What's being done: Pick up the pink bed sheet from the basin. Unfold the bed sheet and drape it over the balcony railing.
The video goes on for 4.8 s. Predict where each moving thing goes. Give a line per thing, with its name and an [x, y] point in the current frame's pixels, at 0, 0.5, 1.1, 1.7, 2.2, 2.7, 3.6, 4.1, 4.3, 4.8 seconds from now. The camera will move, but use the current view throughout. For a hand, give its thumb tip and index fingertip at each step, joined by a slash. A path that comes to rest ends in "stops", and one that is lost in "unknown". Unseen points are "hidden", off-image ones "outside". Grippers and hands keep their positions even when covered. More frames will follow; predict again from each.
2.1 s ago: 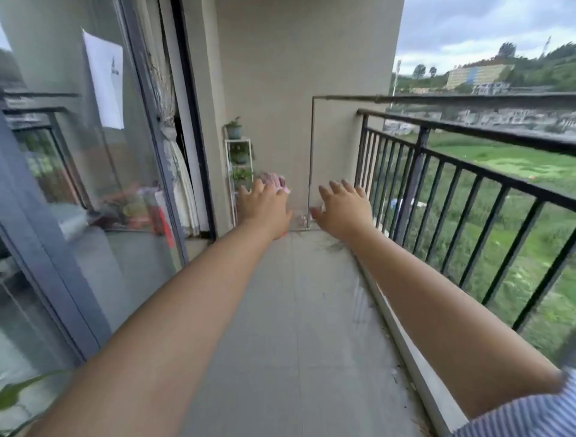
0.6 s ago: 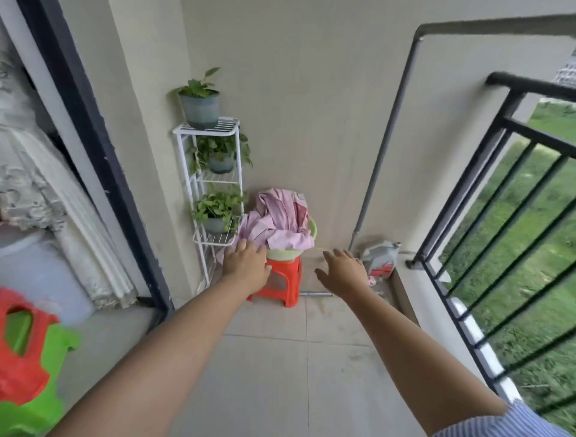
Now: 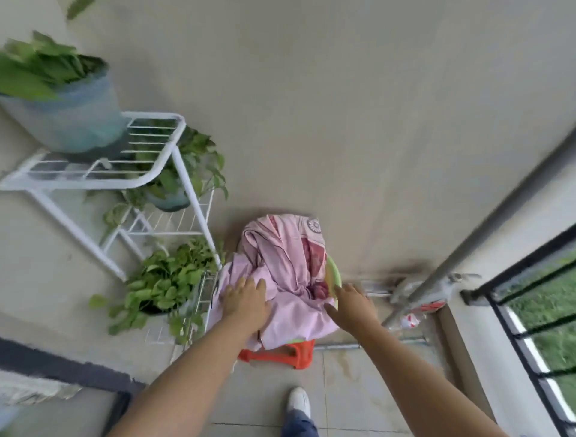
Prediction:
pink patterned bed sheet: [281, 275] [285, 269] [276, 282] [280, 290] [279, 262] [293, 171] outside outside outside outside
left hand: [272, 297]/[262, 280] [275, 231]/[269, 217] [262, 285]/[257, 289] [272, 273]/[276, 268] [280, 233]/[272, 231] [294, 92]/[284, 81] outside unknown
right hand: [326, 302]/[334, 287] [306, 248]/[323, 237] [301, 294]/[290, 296] [304, 309]/[315, 303] [306, 251]/[310, 261] [350, 118]/[347, 127] unknown

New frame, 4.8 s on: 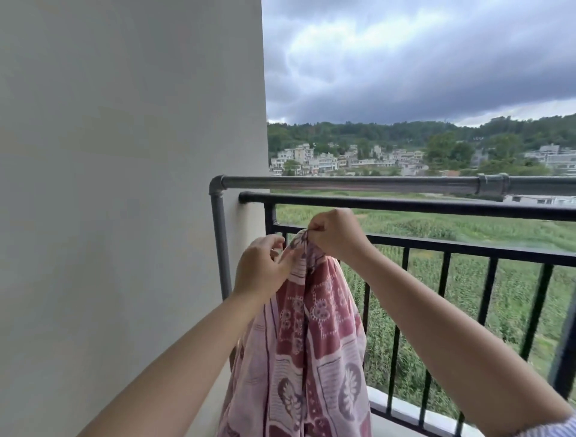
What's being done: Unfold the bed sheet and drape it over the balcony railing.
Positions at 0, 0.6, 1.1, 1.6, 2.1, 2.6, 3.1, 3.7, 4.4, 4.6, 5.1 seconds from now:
pink patterned bed sheet: [304, 347] [284, 383] [296, 358] [265, 364] [307, 368] [259, 388] [293, 380] [255, 393] [211, 430] [212, 405] [264, 408]
left hand: [303, 242]/[289, 236] [260, 233]/[260, 247] [263, 268]/[269, 273] [227, 231]/[231, 243] [248, 250]/[252, 261] [236, 247]/[239, 265] [265, 277]/[257, 262] [222, 292]/[235, 290] [158, 315]/[166, 329] [137, 338]/[132, 370] [259, 321]/[264, 326]
right hand: [317, 228]/[313, 235] [311, 345]/[320, 358] [282, 223]/[279, 227] [314, 315]/[316, 327] [278, 230]/[278, 218] [292, 381]/[295, 383] [270, 229]/[256, 227] [278, 336]/[273, 327] [276, 315]/[270, 309] [292, 278]/[288, 270] [279, 277]/[274, 273]

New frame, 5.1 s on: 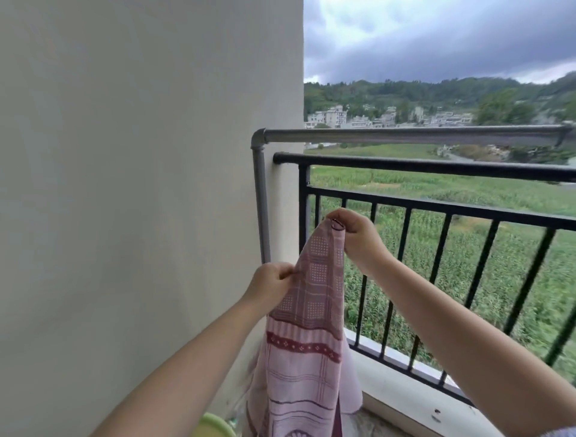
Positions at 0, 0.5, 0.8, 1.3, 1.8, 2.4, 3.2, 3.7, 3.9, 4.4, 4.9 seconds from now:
pink patterned bed sheet: [306, 342] [281, 339] [279, 305] [285, 327] [283, 353] [264, 355] [281, 334] [309, 325] [298, 343] [291, 377] [291, 354]
left hand: [301, 269]/[306, 274] [243, 244]/[245, 256] [235, 223]/[245, 226] [232, 195]/[235, 214] [285, 279]/[283, 256] [229, 238]/[231, 231] [259, 193]/[268, 201] [293, 223]/[301, 223] [281, 207]/[286, 209] [280, 223]/[276, 236] [228, 251]/[229, 228]
right hand: [323, 228]/[318, 224] [350, 263]/[348, 269] [333, 216]/[328, 221] [309, 295]/[315, 295] [303, 251]/[303, 260] [343, 310]/[345, 323] [323, 312]/[330, 320] [326, 199]/[325, 209] [327, 258]/[336, 275] [295, 302]/[301, 305] [352, 289]/[345, 300]

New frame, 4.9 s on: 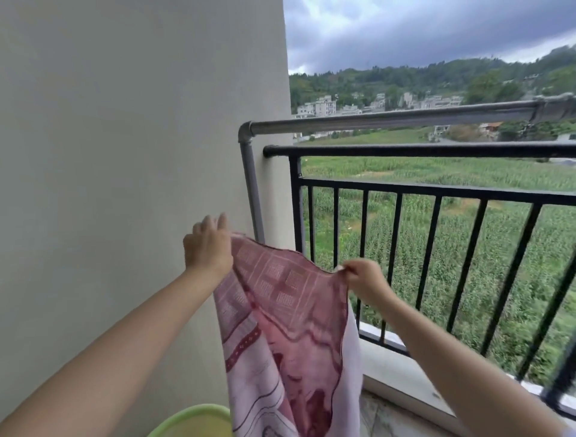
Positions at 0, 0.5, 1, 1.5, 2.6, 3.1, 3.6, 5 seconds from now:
pink patterned bed sheet: [290, 338] [327, 350] [309, 339] [309, 326] [312, 309] [319, 289] [311, 283] [294, 184]
left hand: [222, 243]/[223, 221] [318, 246]/[320, 245] [291, 207]/[297, 209] [243, 231]/[243, 215] [260, 231]/[263, 211] [296, 178]/[307, 183] [327, 177]/[321, 192] [216, 83]/[224, 80]
right hand: [346, 273]/[340, 284] [330, 222]/[324, 223] [323, 294]/[334, 304] [356, 260]/[358, 270] [399, 227]/[399, 234] [372, 246]/[375, 251] [344, 170]/[336, 172] [351, 61]/[366, 44]

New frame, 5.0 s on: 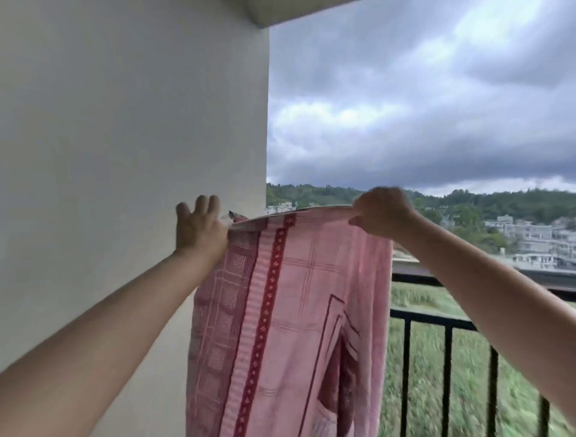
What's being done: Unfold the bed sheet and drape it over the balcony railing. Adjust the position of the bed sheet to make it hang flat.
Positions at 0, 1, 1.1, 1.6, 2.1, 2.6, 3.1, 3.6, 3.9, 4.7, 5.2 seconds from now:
pink patterned bed sheet: [288, 324] [299, 294] [295, 302] [280, 333] [332, 313] [361, 308] [379, 336] [404, 350] [457, 299] [491, 354] [540, 370]
left hand: [220, 220]/[226, 216] [318, 240]/[295, 254] [314, 247]/[298, 264] [312, 243]/[295, 257] [302, 225]/[298, 239] [364, 243]/[353, 246] [416, 254]/[414, 255] [399, 248]/[398, 253] [409, 209]/[407, 206] [536, 269]/[523, 267] [570, 278]/[563, 282]
right hand: [344, 218]/[354, 206] [332, 235]/[336, 228] [332, 236]/[335, 230] [333, 327]/[352, 328] [471, 213]/[453, 215] [417, 240]/[419, 233] [450, 248]/[472, 255] [560, 328]/[568, 354] outside [569, 236]/[568, 244] outside

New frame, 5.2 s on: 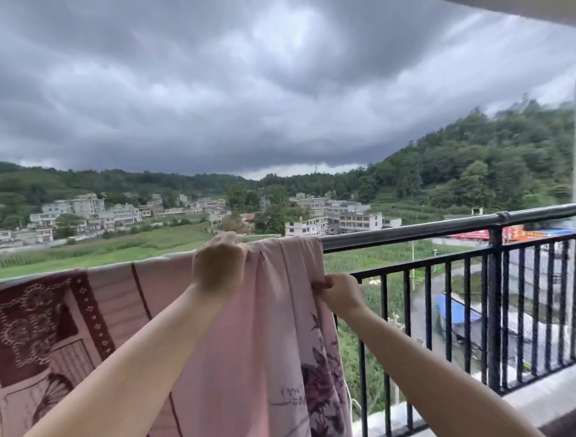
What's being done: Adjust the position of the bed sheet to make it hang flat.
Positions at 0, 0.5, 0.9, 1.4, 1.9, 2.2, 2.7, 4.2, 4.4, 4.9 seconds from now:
pink patterned bed sheet: [216, 347] [288, 275] [297, 303] [324, 311] [338, 332] [359, 306] [364, 284] [433, 239] [453, 263] [480, 275]
left hand: [237, 252]/[237, 256] [291, 217]/[276, 207] [294, 220]/[289, 222] [347, 234]/[338, 233] [342, 229]/[356, 214] [333, 220]/[334, 219] [341, 230]/[325, 236] [421, 184]/[413, 181] [441, 213]/[425, 220] [480, 226]/[466, 211]
right hand: [315, 284]/[319, 298] [350, 144]/[342, 150] [328, 230]/[332, 230] [404, 249]/[396, 245] [400, 323]/[396, 327] [452, 221]/[456, 225] [389, 216]/[382, 215] [469, 155]/[464, 144] [463, 202]/[453, 200] [522, 247]/[516, 248]

